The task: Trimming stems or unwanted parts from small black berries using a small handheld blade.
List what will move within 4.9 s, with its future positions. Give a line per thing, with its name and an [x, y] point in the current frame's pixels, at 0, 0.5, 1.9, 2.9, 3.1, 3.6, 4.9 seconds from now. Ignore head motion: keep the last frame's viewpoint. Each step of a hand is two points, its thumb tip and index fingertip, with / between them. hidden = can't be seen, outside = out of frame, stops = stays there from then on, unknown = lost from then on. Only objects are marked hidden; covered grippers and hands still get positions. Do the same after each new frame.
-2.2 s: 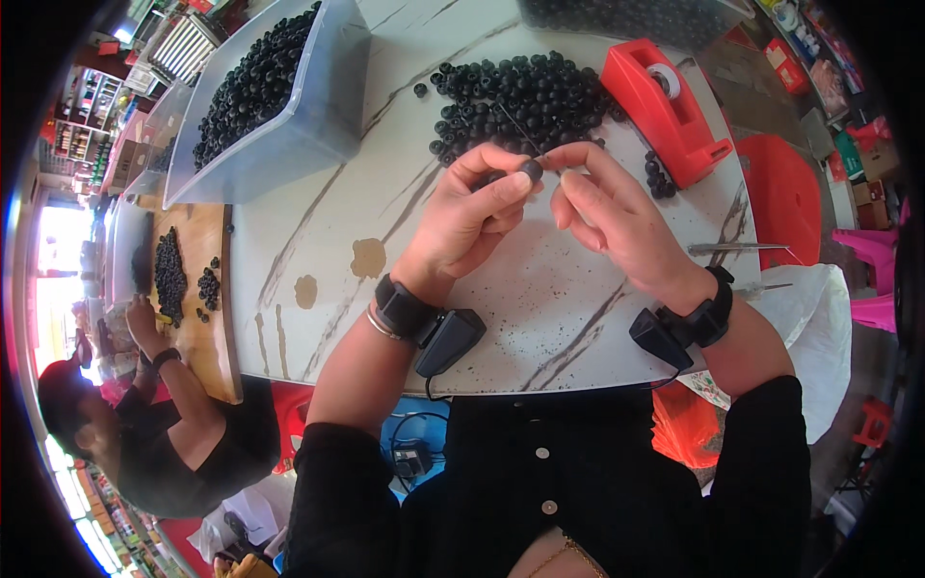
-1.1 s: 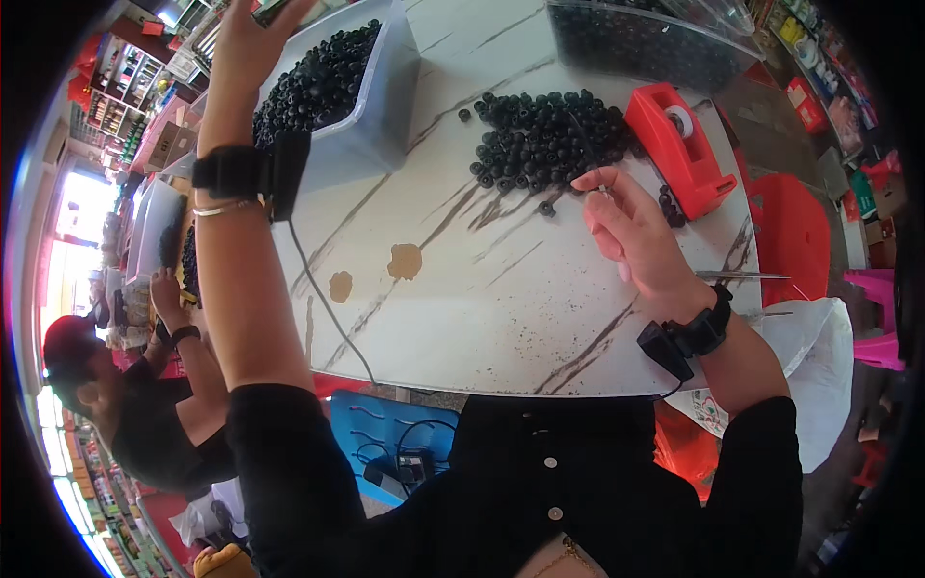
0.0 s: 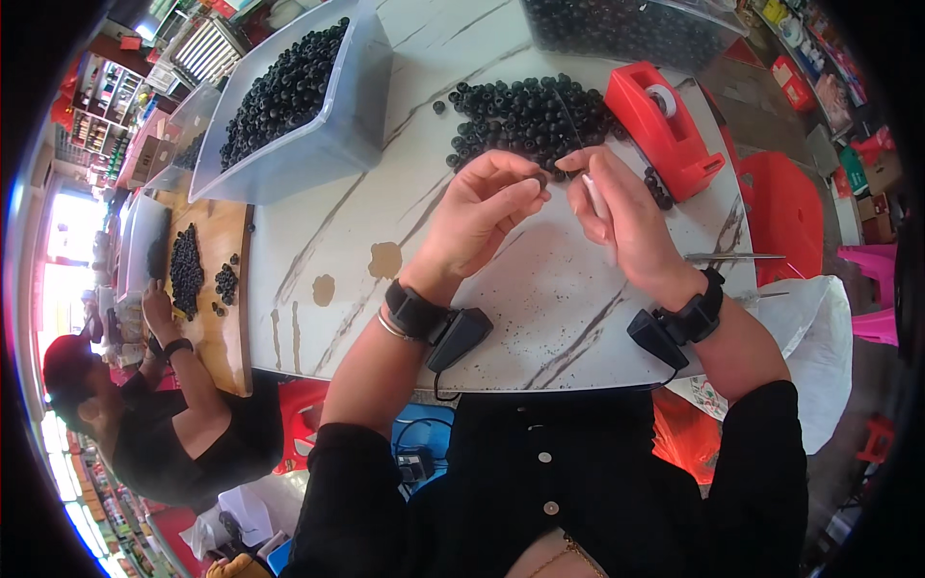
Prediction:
small knife: [580, 159] [542, 185] [548, 195] [660, 112] [659, 107] [645, 121] [541, 181]
left hand: [529, 188]/[533, 170] [521, 186]/[524, 165] [524, 199]/[525, 184] [577, 161]/[584, 153] [617, 190]/[619, 155] [563, 209]/[562, 193] [517, 197]/[524, 187]
right hand: [597, 159]/[567, 168] [567, 196]/[547, 180] [562, 211]/[547, 191] [641, 127]/[633, 119] [639, 126]/[632, 116] [626, 133]/[618, 124] [570, 195]/[546, 190]

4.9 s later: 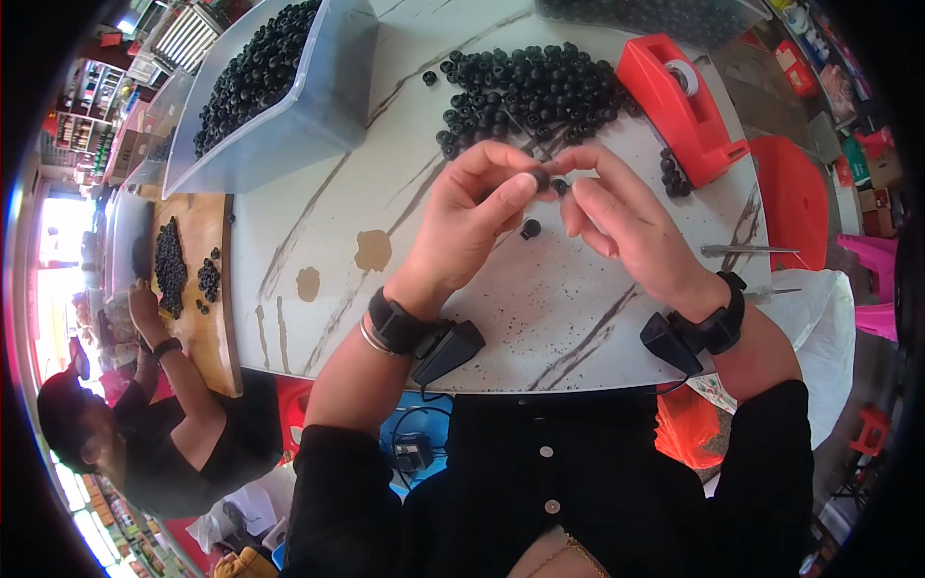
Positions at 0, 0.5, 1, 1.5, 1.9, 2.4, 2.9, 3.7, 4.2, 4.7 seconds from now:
small knife: [551, 162] [551, 182] [553, 188] [554, 189] [547, 149] [564, 159] [551, 191] [557, 182] [554, 163] [545, 205]
black berry: [538, 179] [543, 178] [539, 178] [538, 182] [553, 197] [548, 193] [538, 177] stops
left hand: [523, 180]/[531, 169] [530, 184]/[524, 166] [529, 184]/[520, 177] [530, 191]/[523, 180] [541, 206]/[540, 192] [538, 200]/[534, 187] [529, 188]/[519, 174] [532, 189]/[524, 177] [507, 171]/[526, 168] [510, 182]/[526, 169]
right hand: [585, 180]/[556, 172] [573, 195]/[551, 169] [569, 207]/[552, 171] [571, 206]/[555, 188] [576, 186]/[556, 183] [573, 194]/[553, 181] [571, 210]/[551, 171] [578, 199]/[554, 174] [584, 192]/[557, 163] [564, 227]/[544, 171]

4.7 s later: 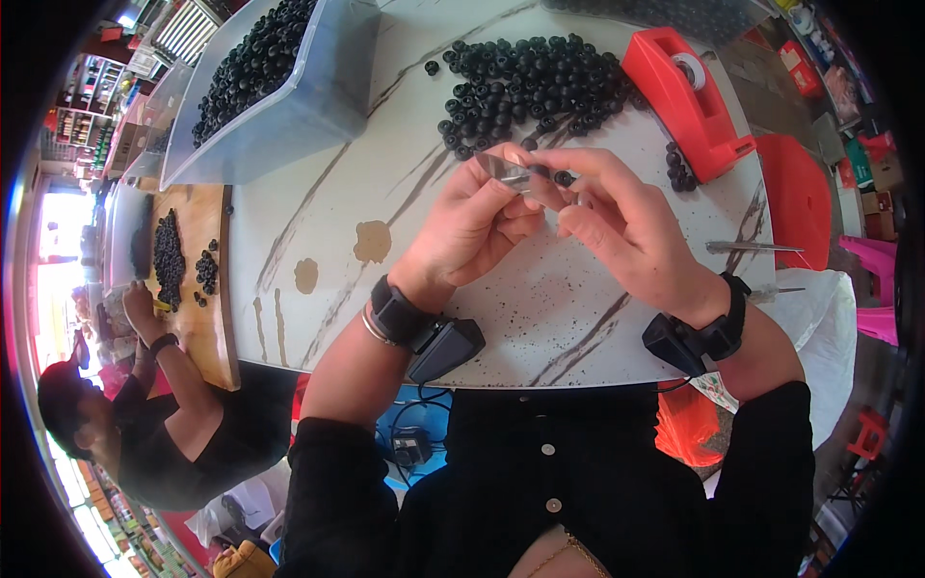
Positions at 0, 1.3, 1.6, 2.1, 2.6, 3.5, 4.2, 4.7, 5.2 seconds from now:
small knife: [549, 197] [589, 149] [594, 145] [592, 145] [551, 168] [556, 169] [592, 144] stops
black berry: hidden hidden hidden hidden [545, 174] [544, 176] [497, 157] hidden hidden
black berry: hidden hidden hidden hidden hidden hidden hidden [524, 190] [560, 196]
left hand: [514, 172]/[529, 160] [508, 154]/[543, 189] [537, 212]/[534, 211] [546, 209]/[546, 196] [533, 177]/[527, 163] [538, 181]/[527, 172] [489, 140]/[501, 140] [526, 204]/[524, 182] [559, 213]/[561, 189]
right hand: [568, 219]/[549, 162] [581, 181]/[563, 158] [587, 171]/[566, 156] [588, 171]/[565, 155] [581, 189]/[555, 167] [583, 190]/[559, 176] [587, 175]/[567, 163] [587, 171]/[565, 162] [572, 192]/[573, 175]

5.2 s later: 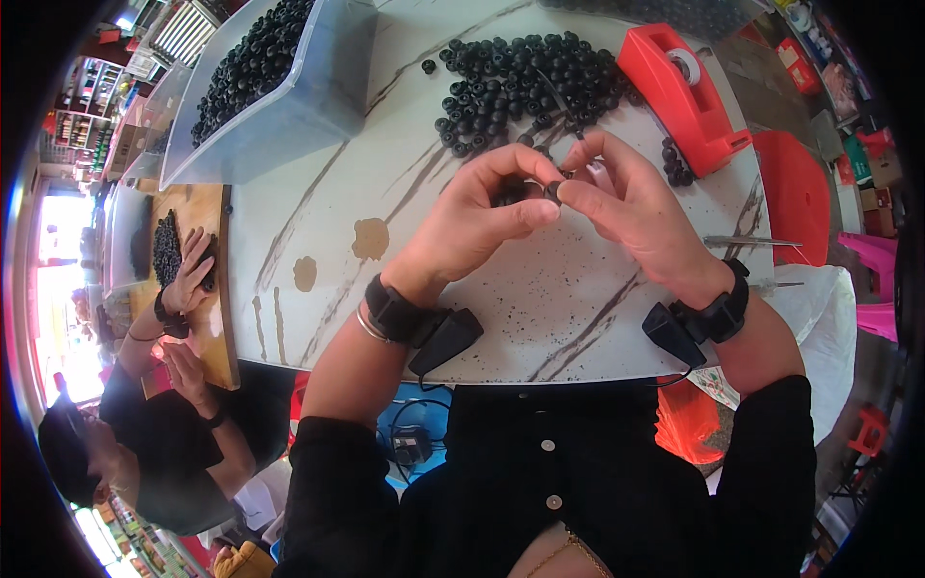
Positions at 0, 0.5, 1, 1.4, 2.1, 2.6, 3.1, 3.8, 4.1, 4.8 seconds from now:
small knife: [582, 143] [580, 142] [550, 173] [547, 176] [557, 145] [591, 131] [588, 133] [583, 133] [578, 133] [548, 167]
black berry: [555, 191] [534, 165] [534, 165] [537, 169] [562, 197] hidden hidden hidden hidden hidden
black berry: hidden hidden hidden hidden hidden hidden [539, 183] [550, 169] [547, 162] [542, 155]
left hand: [555, 208]/[556, 184] [528, 182]/[524, 151] [527, 174]/[515, 159] [530, 180]/[515, 165] [550, 207]/[544, 182] [535, 170]/[542, 176] [536, 193]/[535, 172] [538, 172]/[554, 156] [531, 167]/[544, 148] [529, 166]/[519, 156]
right hand: [566, 186]/[568, 170] [598, 148]/[562, 155] [573, 189]/[548, 153] [572, 197]/[549, 162] [571, 173]/[551, 166] [586, 158]/[566, 149] [584, 159]/[567, 153] [576, 163]/[566, 154] [587, 154]/[561, 153] [570, 188]/[549, 153]

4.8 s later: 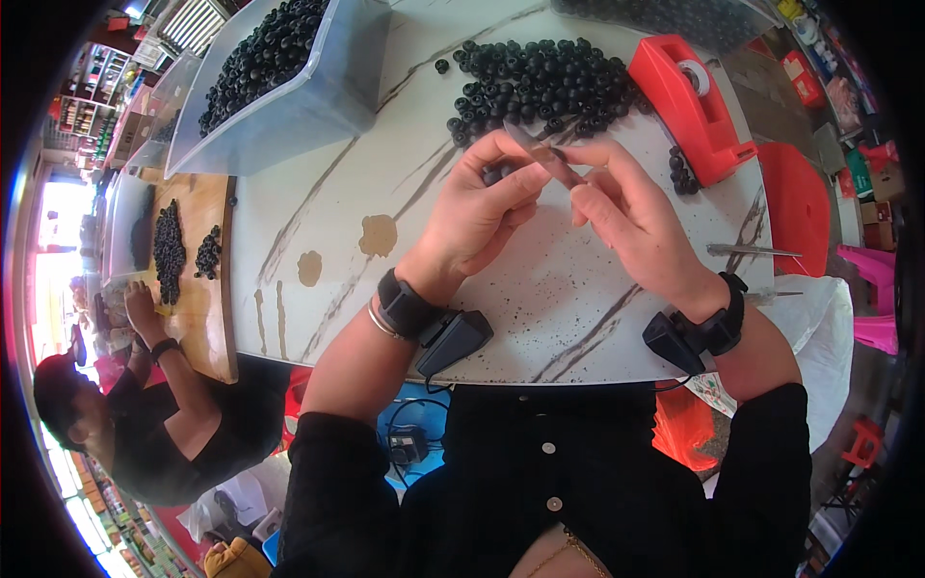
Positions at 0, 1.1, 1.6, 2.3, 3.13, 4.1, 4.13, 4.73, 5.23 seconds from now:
small knife: [561, 171] [579, 147] [600, 135] [613, 139] [599, 139] [613, 142] [611, 142] [564, 167] [568, 168]
black berry: [555, 159] [570, 188] [555, 166] hidden hidden hidden hidden hidden hidden
black berry: [574, 180] [574, 180] [574, 180] [574, 180] [567, 166] [574, 168] [567, 164] [555, 156] [556, 168]
left hand: [542, 169]/[533, 159] [557, 198]/[556, 184] [540, 169]/[547, 157] [546, 155]/[561, 163] [579, 177]/[570, 171] [570, 179]/[576, 157] [562, 174]/[567, 153] [543, 166]/[545, 147] [550, 176]/[538, 167]
right hand: [582, 192]/[563, 157] [584, 184]/[566, 165] [607, 159]/[576, 150] [631, 135]/[588, 139] [620, 143]/[584, 148] [602, 172]/[598, 150] [604, 166]/[595, 149] [592, 188]/[571, 152] [590, 194]/[573, 158]

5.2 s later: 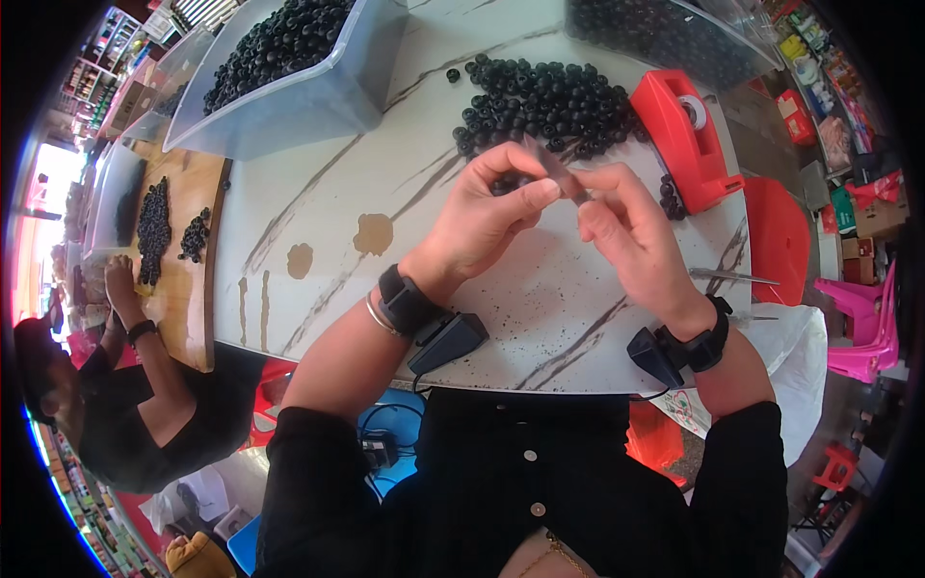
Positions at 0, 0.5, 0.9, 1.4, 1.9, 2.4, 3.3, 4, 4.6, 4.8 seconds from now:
small knife: [569, 185] [577, 161] [607, 169] [614, 160] [633, 141] [632, 143] [575, 177] [574, 179] [594, 163] [599, 161]
black berry: [559, 184] [576, 201] [475, 86] hidden hidden hidden hidden hidden hidden hidden
black berry: hidden hidden hidden hidden hidden hidden [563, 167] [563, 177] [575, 198] [566, 185]
left hand: [551, 190]/[541, 181] [564, 206]/[561, 193] [461, 97]/[454, 83] outside [548, 194]/[557, 176] [545, 187]/[546, 176] [551, 173]/[552, 156] [549, 179]/[549, 169] [563, 204]/[567, 190] [550, 184]/[559, 170]
right hand: [589, 211]/[575, 176] [591, 190]/[570, 178] [600, 186]/[582, 175] [608, 174]/[589, 165] [629, 154]/[606, 151] [622, 158]/[601, 155] [593, 195]/[573, 166] stops

